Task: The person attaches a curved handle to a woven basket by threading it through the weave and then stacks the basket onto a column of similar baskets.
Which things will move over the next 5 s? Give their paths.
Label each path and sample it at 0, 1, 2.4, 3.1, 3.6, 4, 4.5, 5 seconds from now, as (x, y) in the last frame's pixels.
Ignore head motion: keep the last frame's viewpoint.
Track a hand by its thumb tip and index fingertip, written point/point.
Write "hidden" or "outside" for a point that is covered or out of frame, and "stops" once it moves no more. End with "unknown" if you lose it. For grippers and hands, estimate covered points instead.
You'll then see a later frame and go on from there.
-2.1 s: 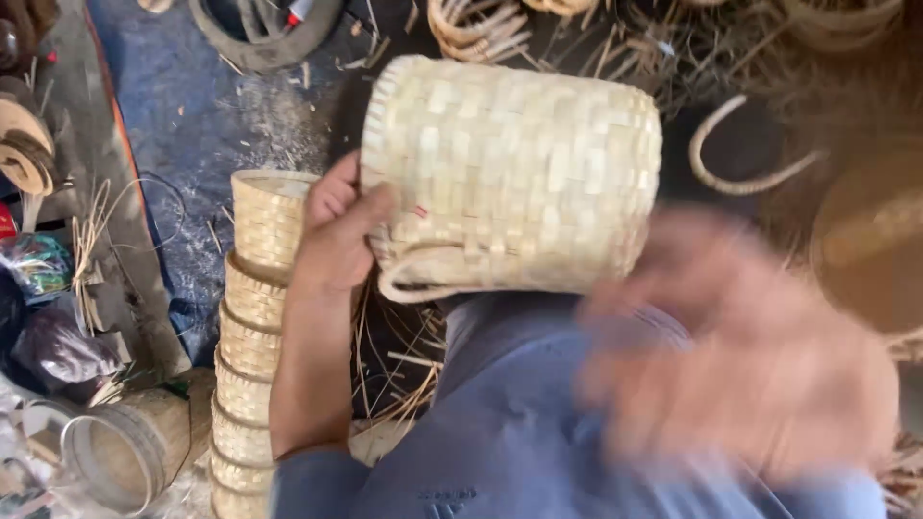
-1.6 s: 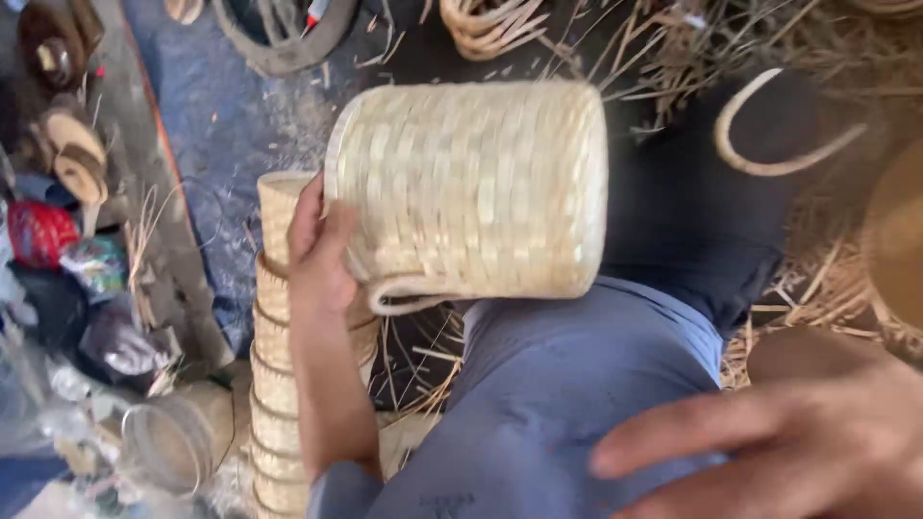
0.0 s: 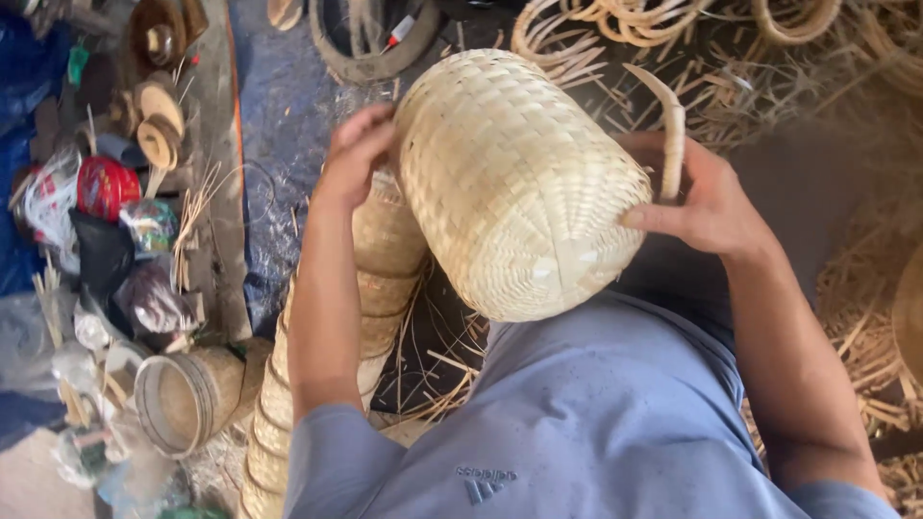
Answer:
woven bamboo basket: (516, 185) (598, 207) (627, 225) (628, 218) (626, 217) (628, 217) (622, 222) (624, 210)
curved wrapped bamboo handle: (674, 127) hidden (708, 110) (701, 105) (693, 89) (687, 95) (684, 144) (663, 102)
left hand: (389, 122)/(394, 102) (548, 121)/(529, 111) (626, 190)/(601, 115) (615, 193)/(604, 106) (616, 185)/(604, 100) (626, 198)/(599, 107) (626, 196)/(603, 105) (597, 142)/(602, 89)

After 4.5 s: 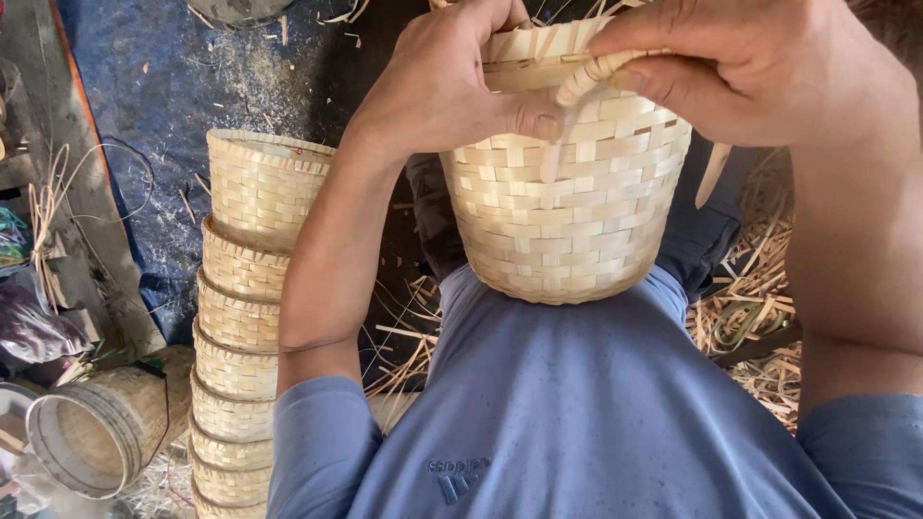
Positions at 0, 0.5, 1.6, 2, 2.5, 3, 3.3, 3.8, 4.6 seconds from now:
woven bamboo basket: (565, 166) (567, 151) (571, 166) (576, 172) (580, 171) (586, 167) (595, 160) (606, 147) (589, 143)
curved wrapped bamboo handle: (627, 61) (585, 13) (567, 22) (522, 38) (501, 44) (506, 41) (528, 50) (591, 33) (578, 1)
left hand: (566, 135)/(526, 32) (528, 73)/(524, 8) (500, 26)/(531, 36) (461, 14)/(525, 25) (436, 38)/(487, 47) (440, 31)/(492, 47) (476, 33)/(534, 34) outside/(549, 32) outside/(531, 14)
right hand: (615, 79)/(613, 47) (649, 115)/outside (608, 77)/(641, 33) (562, 50)/(591, 39) (537, 61)/(571, 37) (544, 53)/(570, 31) (556, 59)/(585, 36) (624, 59)/(646, 19) (631, 68)/(650, 12)

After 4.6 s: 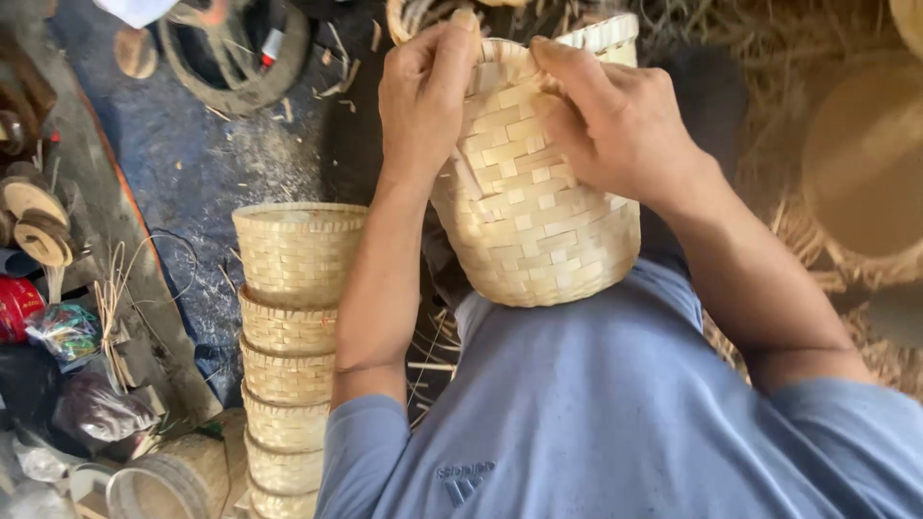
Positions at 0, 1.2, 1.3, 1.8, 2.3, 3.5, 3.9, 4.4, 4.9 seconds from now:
woven bamboo basket: (537, 170) (584, 156) (584, 159) (568, 165) (573, 165) (579, 163) (579, 162) (572, 151) (569, 153)
curved wrapped bamboo handle: (502, 55) (477, 229) (480, 236) (440, 270) (451, 279) (461, 276) (449, 270) (459, 228) (471, 222)
left hand: (460, 17)/(468, 69) (485, 224)/(478, 216) (477, 225)/(471, 222) (453, 209)/(447, 189) (485, 208)/(495, 200) (486, 204)/(501, 195) (467, 183)/(479, 175) (456, 217)/(449, 208) (469, 215)/(464, 209)
right hand: (560, 101)/(563, 55) (671, 95)/(642, 70) (665, 114)/(644, 80) (654, 158)/(628, 111) (656, 152)/(635, 116) (557, 198)/(543, 116) (680, 134)/(650, 74) (670, 128)/(643, 74) (660, 129)/(634, 78)

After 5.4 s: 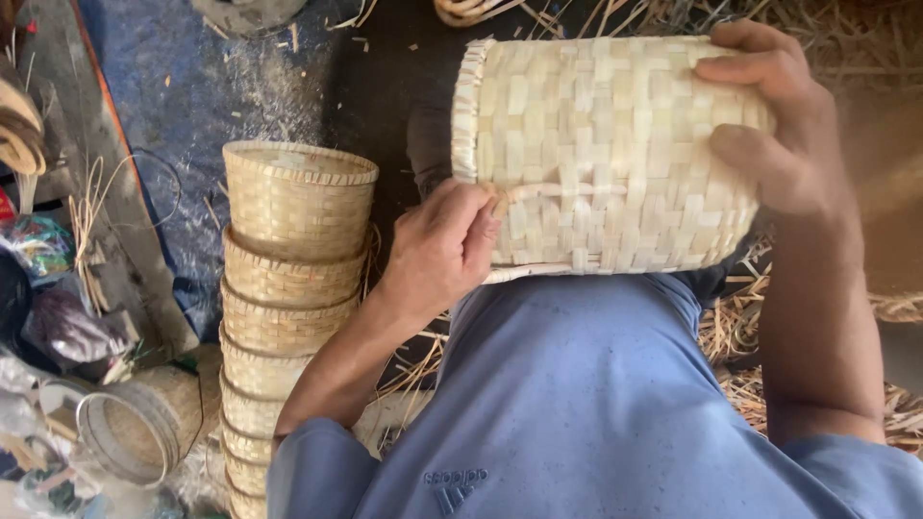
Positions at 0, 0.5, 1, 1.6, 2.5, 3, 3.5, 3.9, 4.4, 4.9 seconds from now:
woven bamboo basket: (609, 156) (627, 136) (612, 144) (622, 145) (613, 139) (697, 135) (742, 171) (747, 182) (537, 128) (542, 151)
curved wrapped bamboo handle: (490, 213) (471, 165) (465, 166) (483, 186) (469, 163) (597, 113) (722, 64) (884, 62) (501, 2) (529, 20)
left hand: (496, 209)/(490, 195) (532, 245)/(514, 221) (545, 238)/(526, 215) (547, 260)/(480, 176) (505, 230)/(486, 145) (668, 341)/(715, 297) (678, 340)/(724, 289) (709, 351)/(754, 299) (439, 89)/(463, 22) (464, 120)/(501, 12)
right hand: (727, 150)/(705, 78) (774, 73)/(755, 3) (717, 109)/(715, 45) (728, 132)/(738, 53) (731, 127)/(737, 39) (759, 115)/(797, 67) (737, 129)/(750, 115) (730, 126)/(727, 128) (688, 162)/(674, 182) (719, 103)/(718, 70)

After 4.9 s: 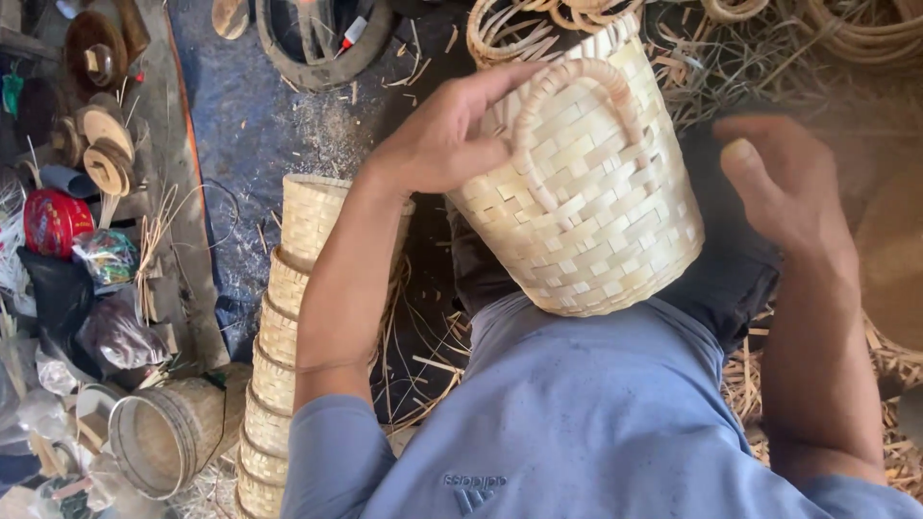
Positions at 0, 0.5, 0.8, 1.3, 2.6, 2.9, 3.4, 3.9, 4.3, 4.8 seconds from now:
woven bamboo basket: (577, 173) (616, 188) (622, 190) (590, 168) (551, 163) (553, 157) (604, 147) (631, 153) (596, 104) (655, 125)
curved wrapped bamboo handle: (570, 71) (620, 85) (628, 83) (555, 82) (462, 182) (459, 180) (479, 190) (510, 173) (599, 249) hidden
left hand: (513, 145)/(548, 65) (559, 193)/(591, 58) (567, 188)/(581, 66) (530, 194)/(520, 91) (455, 137)/(501, 157) (440, 135)/(499, 152) (457, 161)/(503, 159) (490, 142)/(533, 138) (604, 260)/(592, 221) (685, 348)/(700, 272)
right hand: (732, 145)/(731, 122) (641, 48)/(642, 60) (634, 50)/(639, 71) (723, 85)/(709, 55) (611, 207)/(616, 165) (611, 199)/(616, 159) (738, 154)/(714, 91) (736, 153)/(760, 99) (778, 155)/(799, 115) (762, 175)/(747, 157)

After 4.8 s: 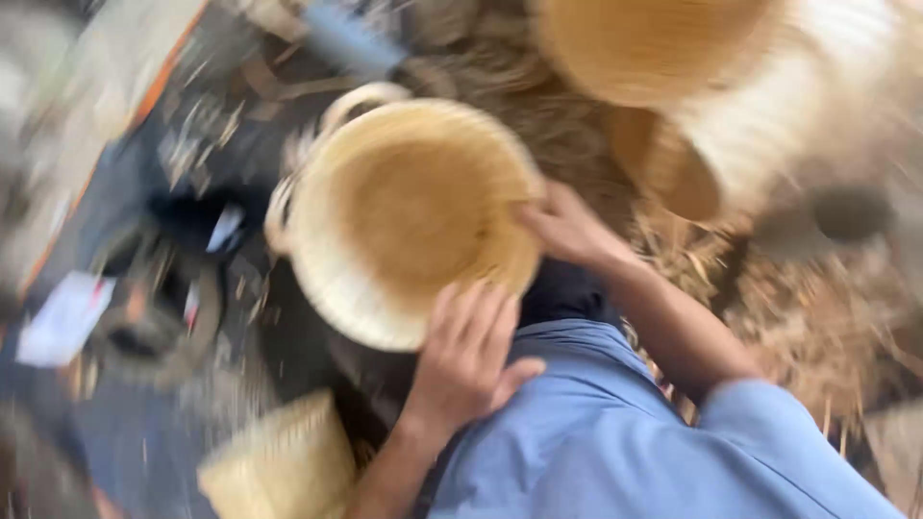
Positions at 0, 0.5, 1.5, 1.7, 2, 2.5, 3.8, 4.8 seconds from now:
woven bamboo basket: (414, 223) outside outside outside outside outside (845, 95) hidden
left hand: (540, 369)/(505, 310) (459, 299)/(428, 279) (467, 312)/(449, 300) (468, 308)/(451, 294) (464, 308)/(447, 293) (459, 309)/(440, 297) (469, 309)/(451, 297) (363, 376)/(333, 372)
right hand: (515, 207)/(503, 197) outside outside outside outside outside (868, 148)/(891, 106) (501, 266)/(502, 240)

